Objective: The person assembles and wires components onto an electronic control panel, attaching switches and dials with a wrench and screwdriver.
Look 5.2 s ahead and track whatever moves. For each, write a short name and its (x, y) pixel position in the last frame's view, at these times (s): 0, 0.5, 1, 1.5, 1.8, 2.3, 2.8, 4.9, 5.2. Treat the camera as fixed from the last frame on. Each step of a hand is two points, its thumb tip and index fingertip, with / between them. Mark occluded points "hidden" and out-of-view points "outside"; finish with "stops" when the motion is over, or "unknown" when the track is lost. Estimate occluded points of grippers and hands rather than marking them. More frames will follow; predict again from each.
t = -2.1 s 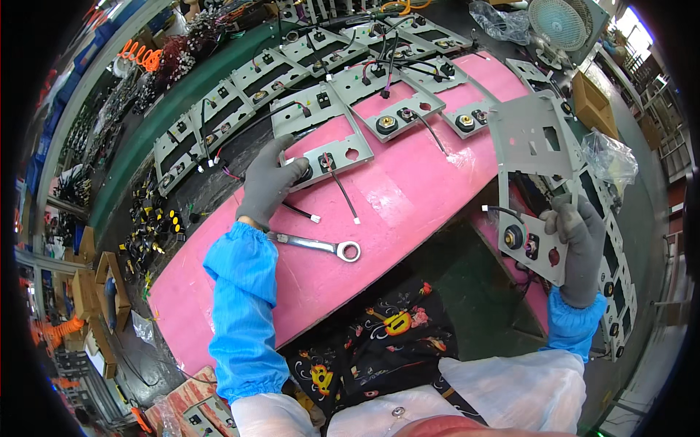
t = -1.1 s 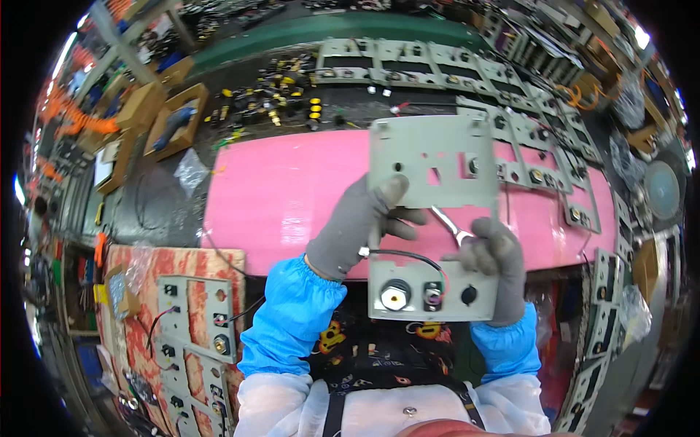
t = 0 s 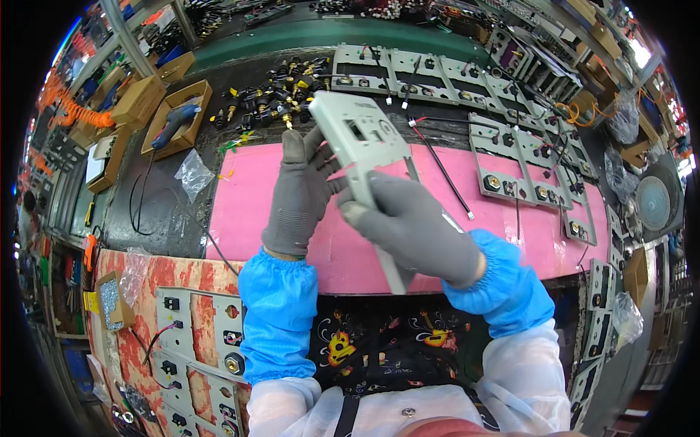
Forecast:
grey metal control panel: (366, 180) (354, 191) (360, 194) (357, 189) (354, 192) (357, 190) (360, 189) (363, 187) (368, 191)
black switch with cable: (443, 173) (440, 164) (432, 150) (423, 107) (379, 94) (355, 84) (364, 140) (292, 154) (291, 156)
left hand: (305, 136)/(330, 127) (309, 159)/(325, 150) (316, 163)/(333, 156) (314, 159)/(333, 152) (314, 161)/(331, 155) (316, 159)/(334, 152) (322, 161)/(340, 152) (328, 168)/(346, 148) (332, 165)/(350, 156)
right hand: (347, 213)/(346, 214) (426, 132)/(434, 133) (405, 118)/(402, 113) (453, 11)/outside outside outside (408, 81)/(423, 49) (366, 163)/(341, 121) (359, 161)/(337, 131)

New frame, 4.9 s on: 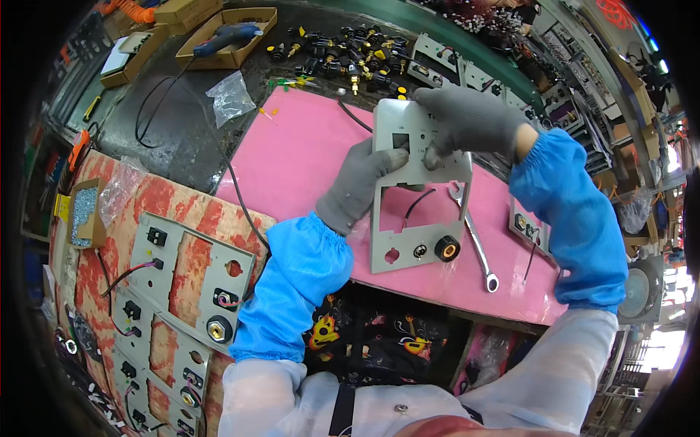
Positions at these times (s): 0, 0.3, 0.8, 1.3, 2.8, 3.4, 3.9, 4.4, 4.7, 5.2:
grey metal control panel: (420, 184) (417, 188) (409, 188) (414, 185) (409, 197) (410, 188) (398, 205) (412, 185) stops
black switch with cable: (361, 120) (353, 123) (415, 155) (421, 154) (333, 109) (413, 149) (339, 114) (416, 146) stops
left hand: (401, 152)/(416, 138) (397, 149)/(411, 147) (389, 146)/(403, 146) (392, 143)/(409, 145) (358, 135)/(376, 145) (383, 134)/(394, 129) (384, 131)/(395, 133) (384, 127)/(399, 128) stops
right hand: (432, 162)/(419, 111) (422, 156)/(405, 118) (338, 58)/(327, 52) (335, 51)/(327, 40) (334, 87)/(360, 110) (357, 60)/(352, 56) (309, 79)/(301, 78) (420, 99)/(406, 92) (427, 125)/(416, 118) (419, 125)/(404, 112)

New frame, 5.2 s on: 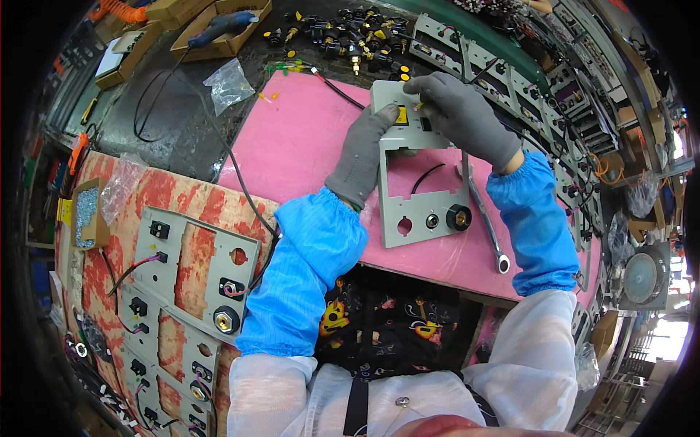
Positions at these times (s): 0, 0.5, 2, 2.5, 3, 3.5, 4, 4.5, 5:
grey metal control panel: (421, 164) (423, 164) (416, 166) (423, 166) (419, 176) (405, 193) (421, 164) stops
silver combination wrench: (485, 219) (485, 219) (480, 119) (492, 176) (491, 185) (490, 193) (488, 201) stops
black switch with cable: (425, 125) (342, 93) (420, 125) (424, 125) (343, 96) (384, 108) (425, 124) stops
left hand: (390, 104)/(403, 103) (390, 106)/(405, 105) (386, 110)/(400, 107) (391, 110)/(404, 109) (386, 106)/(405, 105) (392, 122)/(396, 109) (390, 105)/(405, 109) stops
right hand: (426, 104)/(410, 91) (421, 106)/(394, 90) (489, 174)/(488, 136) (497, 205)/(505, 176) (329, 65)/(309, 57) (293, 60)/(293, 59) (449, 102)/(433, 84) (439, 108)/(418, 91) (431, 113)/(413, 99)

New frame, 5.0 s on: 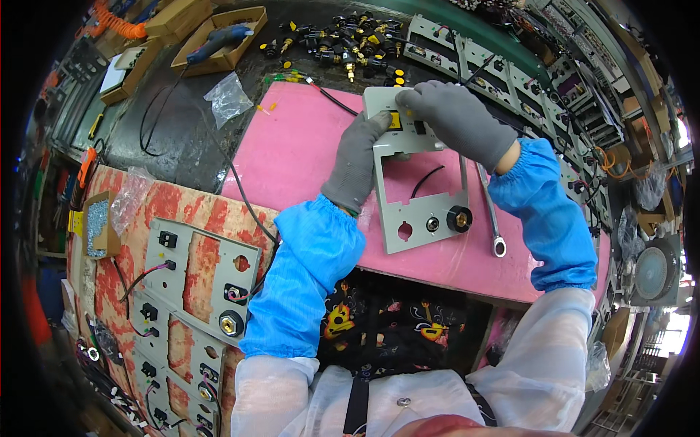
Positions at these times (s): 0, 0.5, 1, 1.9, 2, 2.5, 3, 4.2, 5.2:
grey metal control panel: (419, 168) (412, 168) (409, 169) (407, 164) (404, 161) (483, 180) (617, 287) (602, 262) (602, 262)
grey metal control panel: hidden hidden hidden hidden hidden (618, 302) (618, 302) (620, 276) (416, 191)
silver combination wrench: (490, 204) (487, 197) (469, 137) (485, 146) (498, 182) (521, 227) (540, 277) (482, 239) hidden
black switch with cable: (420, 128) (412, 126) (408, 126) (406, 124) (399, 123) (453, 109) (620, 270) (606, 244) (606, 244)
yellow rocker switch: (394, 120) (384, 120) (377, 119) (373, 119) (363, 117) (400, 95) (618, 263) (594, 241) hidden
small yellow indicator light: (405, 113) (402, 113) (400, 112) (402, 109) (411, 109) (481, 109) hidden hidden hidden
small green indicator light: (416, 106) (413, 111) (411, 112) (413, 110) (423, 109) (491, 107) hidden hidden hidden
left hand: (381, 113)/(396, 109) (376, 114)/(390, 113) (372, 114)/(388, 112) (372, 112)/(387, 113) (363, 112)/(382, 119) (458, 104)/(464, 113) (530, 281)/(559, 266) (477, 252)/(489, 241) (394, 112)/(411, 123)
right hand: (424, 116)/(406, 103) (495, 239)/(504, 207) (486, 188)/(487, 150) (490, 194)/(497, 161) (500, 219)/(511, 191) (495, 240)/(522, 224) (607, 314)/(601, 307) (614, 287)/(614, 295) (405, 184)/(418, 168)

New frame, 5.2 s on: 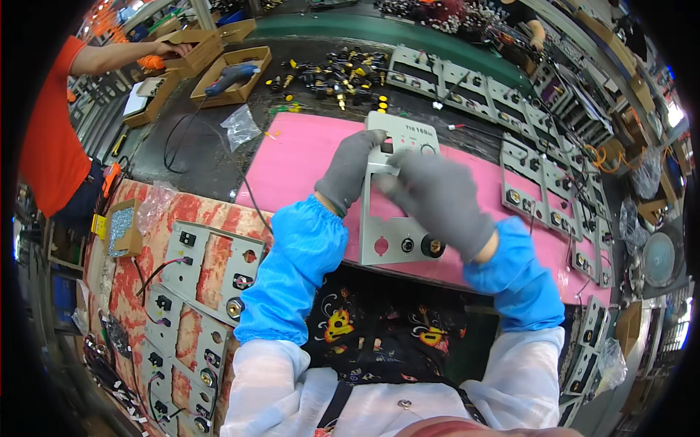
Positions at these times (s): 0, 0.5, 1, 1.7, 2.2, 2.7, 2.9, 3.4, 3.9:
grey metal control panel: (398, 191) (404, 185) (406, 183) (406, 185) (410, 186) (407, 189) (403, 192) (401, 189) (381, 184)
yellow rocker switch: hidden hidden (377, 65) (399, 133) (396, 139) (390, 140) (387, 141) (382, 142) (360, 135)
left hand: (377, 128)/(394, 137) (380, 131)/(392, 143) (385, 130)/(395, 136) (375, 122)/(392, 129) (379, 123)/(391, 123) (377, 132)/(385, 138) (372, 139)/(379, 142) (370, 121)/(385, 129) (353, 124)/(362, 130)
right hand: (383, 181)/(394, 168) (372, 62)/(360, 57) (383, 62)/(368, 57) (402, 148)/(398, 119) (397, 153)/(396, 132) (348, 107)/(370, 114) (348, 103)/(365, 118) (420, 102)/(422, 108) (578, 278)/(579, 276)

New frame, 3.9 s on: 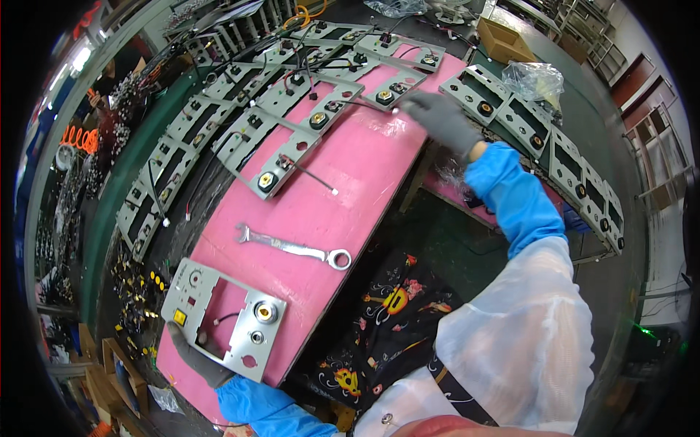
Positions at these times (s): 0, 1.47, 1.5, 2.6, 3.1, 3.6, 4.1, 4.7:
grey metal control panel: (224, 317) (192, 318) (191, 318) (224, 287) (224, 304) (222, 306) (221, 304) (217, 307)
yellow rocker switch: (179, 318) hidden hidden (180, 289) (178, 297) stops
bunch of black switch cables: hidden hidden hidden (287, 64) (214, 276) (232, 265) stops
black switch with cable: hidden hidden hidden hidden hidden (192, 238) (219, 211) (149, 266)
left hand: (168, 326)/(177, 311) (172, 271)/(180, 266) (173, 271)/(181, 266) (175, 300)/(175, 281) (171, 309)/(176, 291) (165, 309)/(176, 294) (165, 306)/(176, 291) (158, 307)/(163, 286)
right hand: (405, 107)/(404, 102) (441, 32)/(427, 28) (440, 32)/(428, 30) (293, 32)/(282, 25) (224, 200)/(189, 195) (236, 241)/(224, 238) (202, 214)/(206, 203) (152, 246)/(151, 239)

